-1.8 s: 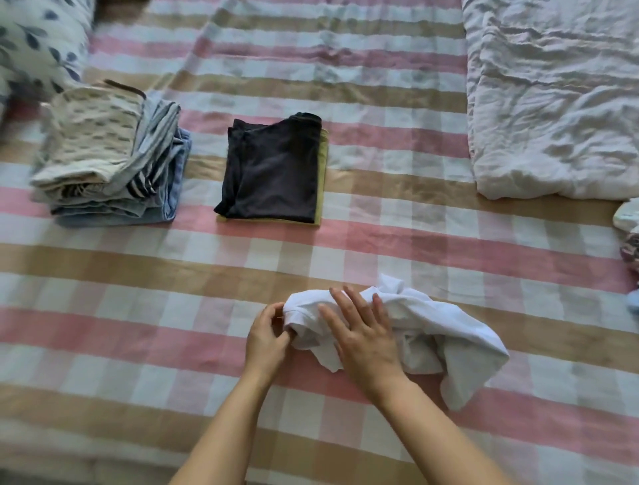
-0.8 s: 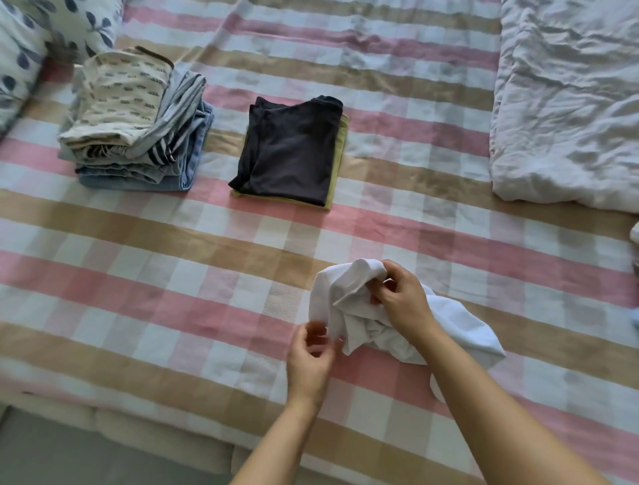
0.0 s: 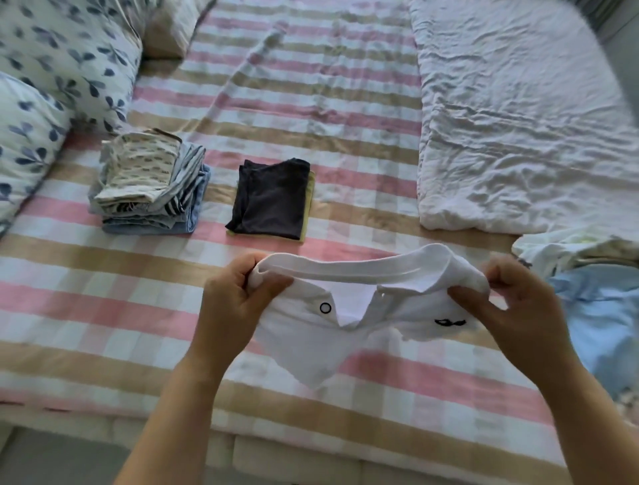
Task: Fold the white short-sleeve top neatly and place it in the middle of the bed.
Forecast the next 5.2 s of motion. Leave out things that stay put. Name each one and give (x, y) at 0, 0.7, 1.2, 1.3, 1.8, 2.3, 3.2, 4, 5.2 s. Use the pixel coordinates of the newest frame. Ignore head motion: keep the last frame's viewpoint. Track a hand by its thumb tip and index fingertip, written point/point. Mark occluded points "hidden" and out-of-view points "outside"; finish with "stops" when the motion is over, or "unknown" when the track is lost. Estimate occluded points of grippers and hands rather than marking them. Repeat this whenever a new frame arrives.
white short-sleeve top: (349, 320) (360, 375) (349, 370) (349, 367) (354, 350) (356, 339) (364, 336) (371, 334) (361, 334)
left hand: (287, 273)/(284, 270) (327, 307)/(322, 294) (310, 300)/(307, 306) (309, 294)/(312, 301) (311, 252)/(307, 259) (347, 251)/(350, 243) (365, 256)/(373, 248) (419, 285)/(420, 260) (404, 275)/(405, 261)
right hand: (441, 291)/(476, 296) (416, 315)/(429, 330) (407, 318)/(403, 311) (394, 304)/(389, 307) (408, 265)/(415, 273) (385, 258)/(390, 250) (389, 258)/(398, 248) (472, 303)/(475, 311) (465, 290)/(472, 279)

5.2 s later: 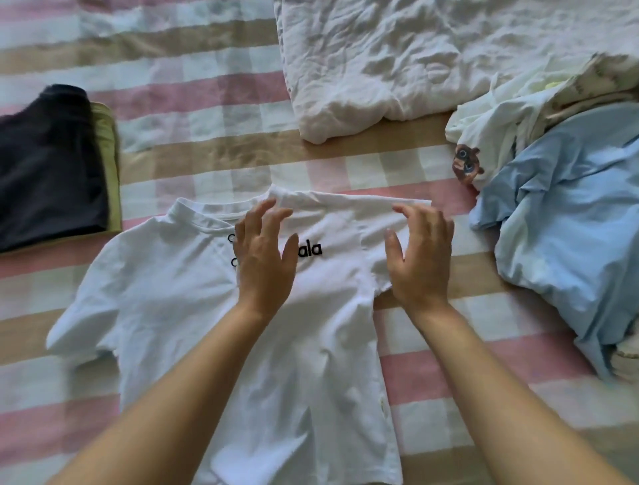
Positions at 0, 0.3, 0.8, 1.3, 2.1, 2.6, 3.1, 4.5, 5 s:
white short-sleeve top: (275, 340) (275, 340) (274, 320) (276, 323) (281, 326) (296, 319) (273, 327) (292, 332) (309, 332)
left hand: (290, 235)/(286, 211) (183, 411)/(187, 393) outside outside outside (54, 332)/(50, 329) (52, 306)/(26, 300) (129, 282)/(117, 249) (183, 280)/(159, 243)
right hand: (391, 228)/(397, 205) (326, 411)/(336, 392) (351, 470)/(340, 456) (383, 479)/(388, 443) (394, 444)/(402, 426) (161, 302)/(149, 299) (130, 237)/(129, 214) (145, 258)/(142, 260) (186, 294)/(184, 263)

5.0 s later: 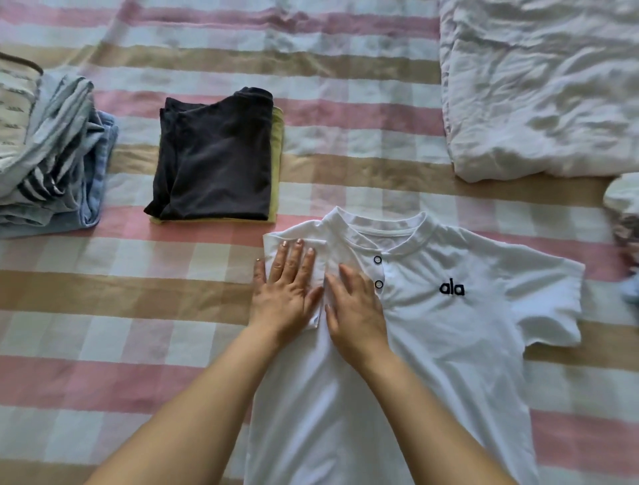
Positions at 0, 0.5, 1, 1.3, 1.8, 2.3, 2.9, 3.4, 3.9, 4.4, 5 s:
white short-sleeve top: (409, 360) (383, 354) (403, 356) (412, 349) (451, 372) (407, 369) (399, 388) (391, 377) (390, 369) (388, 346) (390, 307)
left hand: (319, 281)/(307, 243) (511, 318)/(511, 297) (559, 306)/(551, 286) (590, 298)/(559, 274) (478, 254)/(483, 255) (461, 284)/(467, 248) (480, 338)/(461, 276) outside outside outside/(278, 411) (242, 269)/(246, 280)
right hand: (327, 296)/(326, 267) (563, 316)/(591, 310) (563, 318)/(575, 318) (565, 322)/(572, 327) (490, 330)/(490, 319) (466, 292)/(482, 258) (467, 252)/(484, 221) outside outside outside/(505, 425) (543, 271)/(533, 298)

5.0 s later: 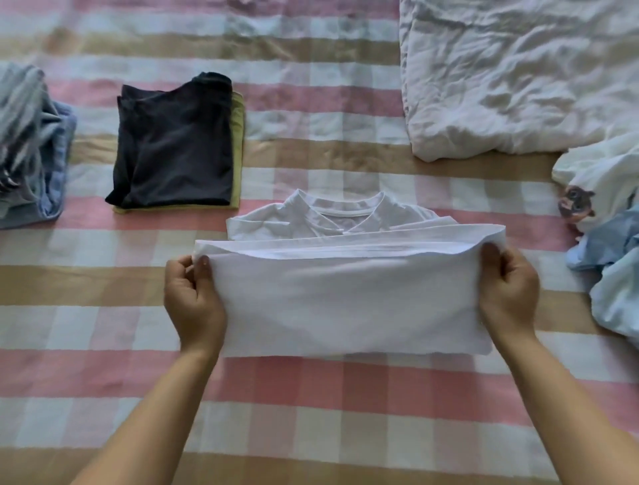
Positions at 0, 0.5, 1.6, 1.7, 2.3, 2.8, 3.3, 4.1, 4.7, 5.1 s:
white short-sleeve top: (349, 285) (349, 272) (349, 320) (349, 318) (328, 325) (325, 320) (293, 319) (303, 320) (295, 322) (296, 319)
left hand: (198, 253)/(204, 264) (227, 221)/(227, 227) (223, 381)/(210, 377) (226, 380)/(206, 365) (476, 295)/(453, 279) (442, 278)/(440, 267) (256, 283)/(261, 266) (283, 322)/(279, 289) (259, 334)/(222, 309) (246, 301)/(241, 311)
right hand: (487, 243)/(479, 269) (463, 217)/(466, 249) (470, 372)/(481, 362) (480, 368)/(491, 355) (460, 368)/(471, 362) (452, 375)/(461, 383) (249, 378)/(240, 393) (311, 303)/(319, 276) (339, 298)/(354, 280) (319, 297)/(320, 303)

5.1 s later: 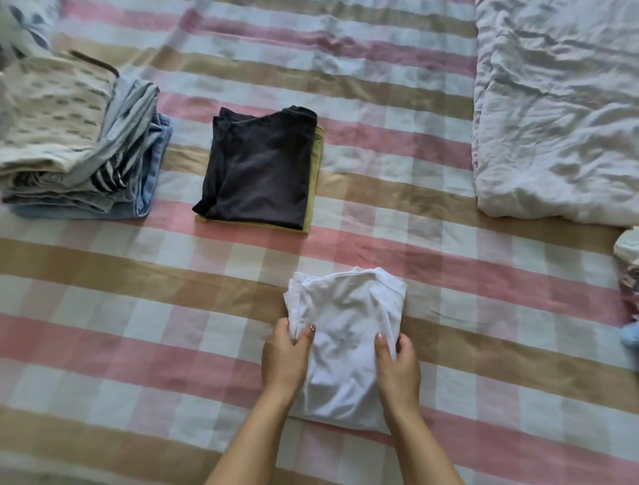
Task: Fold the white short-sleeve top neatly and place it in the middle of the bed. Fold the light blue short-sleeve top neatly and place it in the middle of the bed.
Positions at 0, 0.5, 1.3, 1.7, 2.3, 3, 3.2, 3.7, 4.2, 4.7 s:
white short-sleeve top: (344, 345) (275, 186) (262, 166) stops
light blue short-sleeve top: (631, 335) (631, 335) (631, 335) (631, 335) (631, 335) outside outside (396, 392) (384, 406) (391, 388)
left hand: (309, 323)/(303, 331) (225, 165)/(226, 163) (218, 194)/(195, 176) (340, 257)/(351, 243) outside outside outside (436, 433)/(443, 460) (362, 398)/(378, 386) (380, 311)/(379, 323)
right hand: (379, 332)/(379, 338) (305, 173)/(301, 165) (298, 213)/(301, 230) (436, 284)/(430, 290) outside outside outside (455, 481)/(449, 466) (458, 429)/(470, 407) (524, 333)/(524, 338)

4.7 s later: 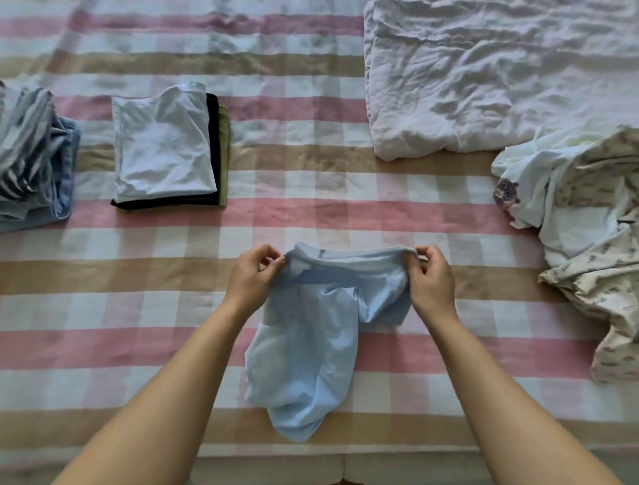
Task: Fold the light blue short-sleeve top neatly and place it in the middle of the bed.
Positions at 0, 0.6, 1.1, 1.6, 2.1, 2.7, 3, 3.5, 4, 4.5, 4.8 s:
light blue short-sleeve top: (319, 325) (321, 317) (320, 279) (319, 279) (308, 281) (306, 270) (301, 266) (301, 254) (308, 253) (293, 273) (306, 289)
left hand: (285, 257)/(283, 266) (265, 241)/(267, 254) (248, 177)/(245, 185) (258, 282)/(251, 271) (225, 321)/(228, 338) (221, 352)/(211, 344) (211, 359)/(213, 357) (184, 321)/(180, 311) (182, 333)/(174, 325) (170, 347)/(167, 346) (191, 385)/(193, 367)
right hand: (405, 249)/(406, 254) (405, 258)/(412, 272) (391, 176)/(391, 181) (387, 277)/(393, 266) (361, 296)/(366, 299) (338, 370)/(339, 336) (312, 342)/(317, 343) (271, 316)/(269, 291) (240, 351)/(276, 343) (393, 350)/(396, 347) (414, 393)/(407, 375)

